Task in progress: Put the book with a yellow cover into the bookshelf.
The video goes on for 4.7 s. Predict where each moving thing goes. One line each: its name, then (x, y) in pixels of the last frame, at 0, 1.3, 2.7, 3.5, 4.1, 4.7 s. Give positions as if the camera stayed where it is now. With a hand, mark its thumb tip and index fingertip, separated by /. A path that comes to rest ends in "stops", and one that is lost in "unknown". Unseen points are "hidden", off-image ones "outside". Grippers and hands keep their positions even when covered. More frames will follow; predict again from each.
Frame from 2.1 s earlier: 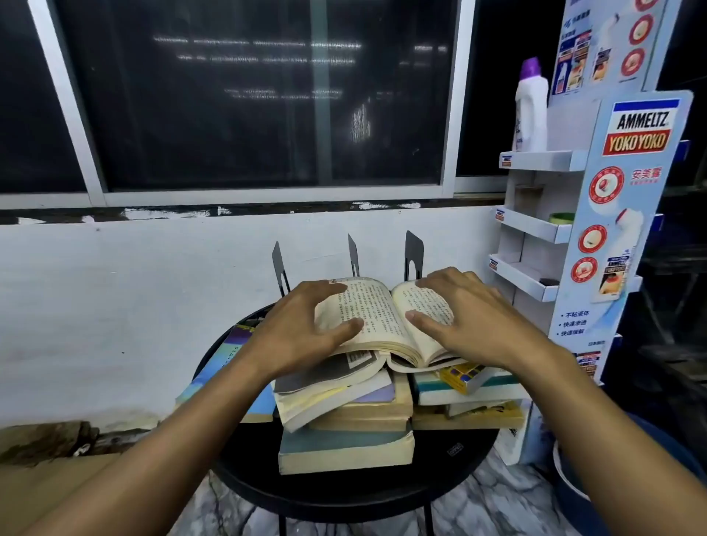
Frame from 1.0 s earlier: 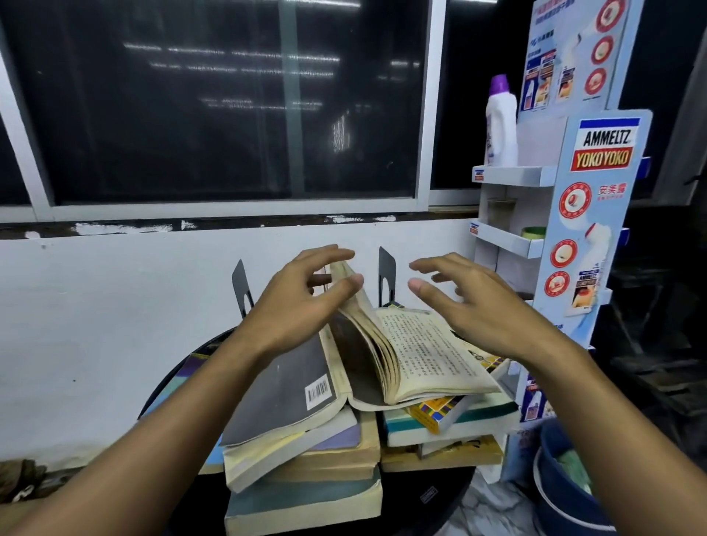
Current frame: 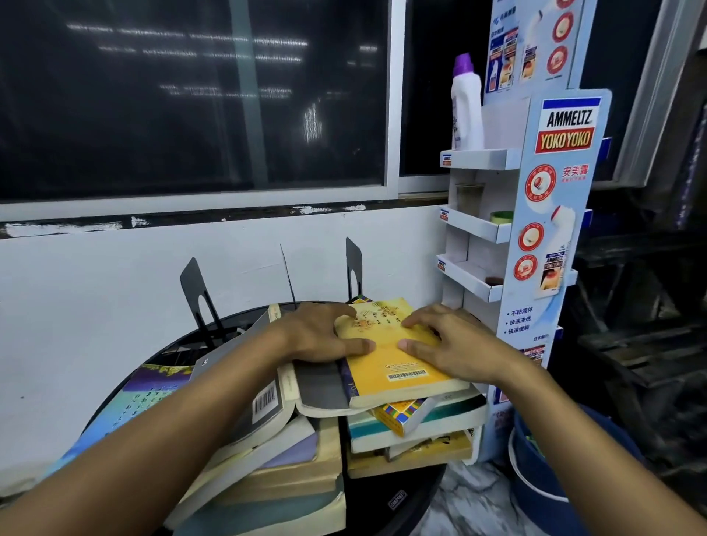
yellow book with blue spine: (389, 351) (321, 287) (274, 241) (193, 271) (197, 294) (194, 298)
left hand: (374, 344)/(358, 312) (331, 306)/(303, 219) (281, 267)/(256, 223) (192, 300)/(180, 260) (197, 301)/(186, 259) (205, 313)/(187, 259)
right hand: (401, 340)/(400, 319) (334, 285)/(344, 226) (295, 199)/(297, 144) (206, 245)/(201, 210) (209, 274)/(202, 246) (196, 297)/(188, 263)

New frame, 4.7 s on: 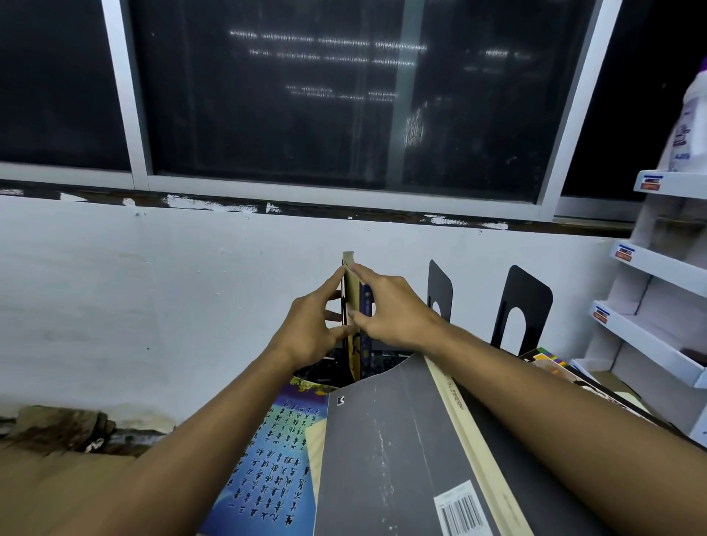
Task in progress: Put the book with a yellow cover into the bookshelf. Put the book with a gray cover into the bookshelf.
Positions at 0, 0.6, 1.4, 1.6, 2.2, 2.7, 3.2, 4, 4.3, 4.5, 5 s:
yellow book with blue spine: (356, 315) (352, 314) (356, 317) (361, 331) (361, 331) (361, 331) (361, 331) (361, 331) (361, 331) (361, 331) (354, 311)
gray book with cream spine: (431, 442) (431, 442) (431, 442) (431, 442) (447, 413) (446, 408) (430, 321) (465, 354) (454, 324) (430, 293) (387, 288)
left hand: (352, 329)/(343, 263) (350, 340)/(345, 266) (373, 342)/(352, 291) (413, 378)/(376, 317) (499, 474)/(457, 405) (522, 509)/(437, 391) (538, 456)/(439, 282) (561, 456)/(476, 295) (529, 405)/(459, 269) (453, 339)/(420, 257) (355, 309)/(349, 261)
right hand: (350, 311)/(345, 269) (349, 326)/(341, 275) (398, 331)/(411, 289) (420, 350)/(433, 311) (416, 376)/(426, 351) (424, 356)/(433, 339) (455, 248)/(473, 200) (509, 304)/(532, 233) (486, 263)/(512, 205) (462, 240)/(480, 193) (405, 256)/(414, 224)

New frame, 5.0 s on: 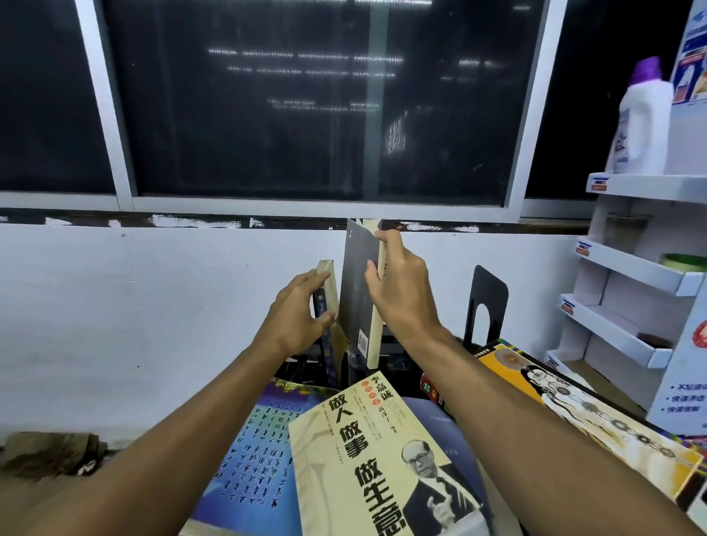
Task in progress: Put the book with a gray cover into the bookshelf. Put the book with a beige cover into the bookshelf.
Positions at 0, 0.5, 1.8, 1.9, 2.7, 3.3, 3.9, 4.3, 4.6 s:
yellow book with blue spine: (329, 315) (321, 308) (326, 316) (327, 316) (318, 354) stops
gray book with cream spine: (360, 293) (339, 317) (337, 322) (338, 323) (357, 352) stops
beige book with man's portrait: (378, 464) (378, 464) (378, 464) (378, 464) (378, 464) (374, 458) (369, 453) (360, 417) (358, 390)
left hand: (331, 313)/(324, 270) (333, 318)/(329, 273) (332, 331)/(327, 267) (332, 330)/(327, 267) (342, 423)/(332, 370) (345, 480)/(333, 428) (350, 483)/(321, 412) (319, 425)/(299, 361) (308, 404)/(300, 332)
right hand: (371, 263)/(377, 234) (349, 293)/(353, 270) (342, 328)/(332, 279) (345, 326)/(336, 280) (376, 410)/(373, 355) (389, 466)/(386, 406) (390, 463)/(391, 397) (391, 438)/(391, 368) (392, 413)/(393, 338)

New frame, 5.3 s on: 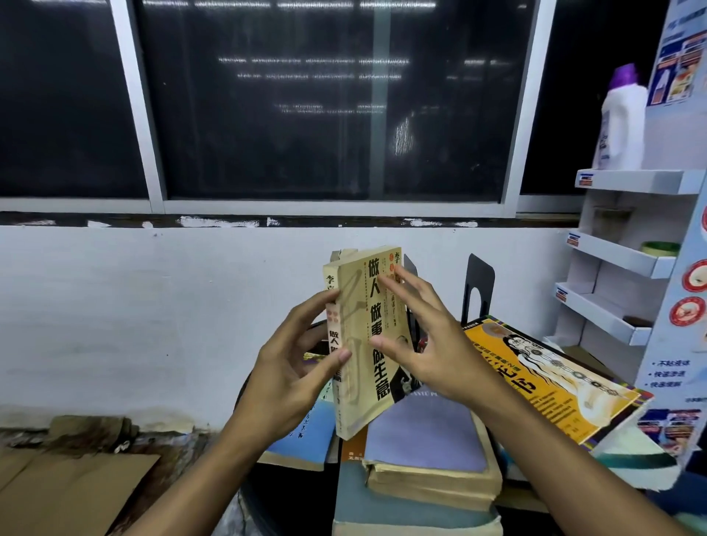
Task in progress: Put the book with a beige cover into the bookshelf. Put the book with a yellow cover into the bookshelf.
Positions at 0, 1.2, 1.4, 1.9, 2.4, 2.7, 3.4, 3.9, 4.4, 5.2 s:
yellow book with blue spine: (335, 302) (335, 302) (335, 302) (339, 313) (341, 319) (341, 292) (339, 290) (341, 291) (341, 291) (348, 301)
gray book with cream spine: (348, 253) (348, 253) (348, 253) (363, 300) (357, 294) (351, 295) (349, 295) (349, 299) (349, 298) (373, 300)
beige book with man's portrait: (368, 337) (432, 336) (426, 329) (399, 293) (384, 285) (371, 288) (368, 304) (363, 306) (360, 305) (368, 299)
left hand: (350, 356)/(338, 292) (456, 383)/(428, 314) (442, 362)/(420, 302) (366, 285)/(358, 248) (356, 295)/(355, 258) (354, 299)/(354, 258) (351, 302)/(351, 260) (352, 302)/(354, 262) (350, 301)/(352, 261) (386, 307)/(381, 268)
right hand: (373, 339)/(380, 272) (440, 309)/(449, 255) (435, 292)/(442, 244) (406, 257)/(412, 216) (380, 256)/(386, 223) (371, 262)/(375, 233) (365, 287)/(368, 259) (364, 306)/(354, 262) (362, 305)/(356, 266) (408, 322)/(402, 279)

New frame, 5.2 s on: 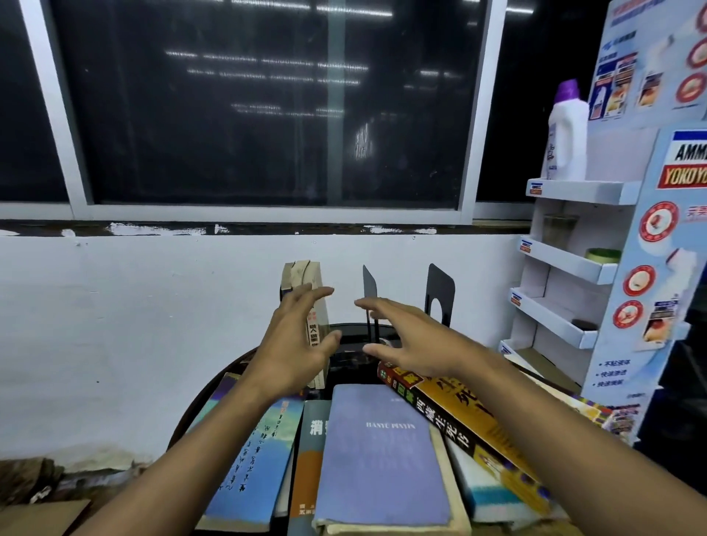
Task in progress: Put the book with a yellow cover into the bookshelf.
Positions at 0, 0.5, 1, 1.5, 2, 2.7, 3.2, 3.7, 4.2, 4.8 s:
orange-yellow book with black spine: (481, 425) (481, 425) (494, 416) (491, 408) (486, 355) (501, 354) (565, 381) (570, 382) (531, 343) (387, 299)
left hand: (341, 330)/(335, 286) (422, 394)/(402, 347) (440, 415)/(412, 357) (438, 406)/(415, 346) (442, 337)/(436, 258) (470, 367)/(456, 279) (545, 401)/(529, 315) (584, 438)/(522, 329) (507, 366)/(471, 295) (321, 307)/(314, 264)
right hand: (365, 346)/(358, 297) (481, 384)/(464, 346) (490, 392)/(478, 353) (485, 389)/(474, 359) (483, 348)/(476, 292) (503, 356)/(502, 274) (541, 335)/(571, 241) (547, 309)/(574, 248) (520, 259)/(541, 209) (382, 240)/(397, 204)

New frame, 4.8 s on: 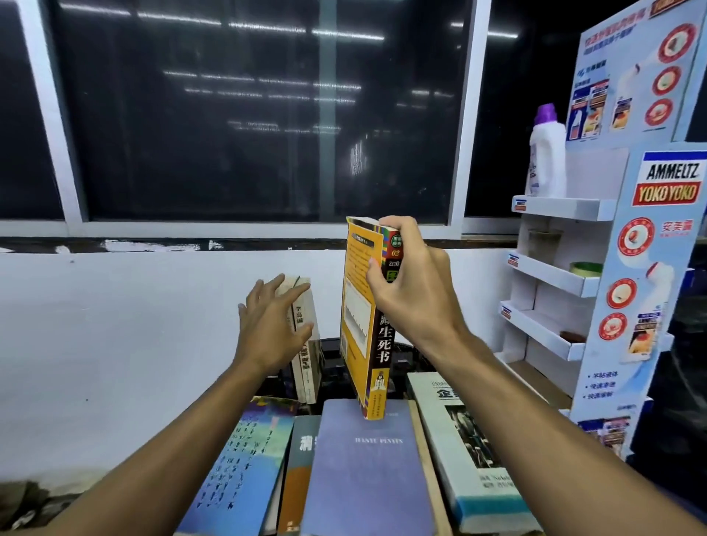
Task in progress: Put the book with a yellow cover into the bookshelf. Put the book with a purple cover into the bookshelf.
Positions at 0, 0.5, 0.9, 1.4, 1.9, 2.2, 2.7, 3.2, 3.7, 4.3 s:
yellow book with blue spine: hidden hidden hidden (272, 286) (273, 286) (275, 284) (274, 286) (266, 304) (274, 347) (274, 347)
gray book with cream spine: (288, 285) (291, 365) (291, 368) (288, 357) (289, 360) (289, 355) (289, 360) (281, 338) (285, 348) (285, 348)
orange-yellow book with black spine: (369, 315) (331, 311) (318, 317) (317, 329) (316, 334) stops
left hand: (310, 323)/(303, 281) (300, 330)/(300, 292) (300, 330)/(298, 292) (299, 330)/(298, 292) (300, 330)/(299, 292) (302, 330)/(293, 289) (303, 330)/(293, 291) (300, 354)/(284, 298) (337, 409)/(334, 370) (347, 460)/(342, 411)
right hand: (366, 258)/(379, 224) (331, 270)/(341, 239) (316, 281)/(327, 253) (317, 297)/(322, 272) (310, 315)/(312, 276) (313, 328)/(307, 277) (311, 328)/(305, 279) (341, 367)/(345, 315) (407, 432)/(404, 393) (388, 462)/(403, 427)

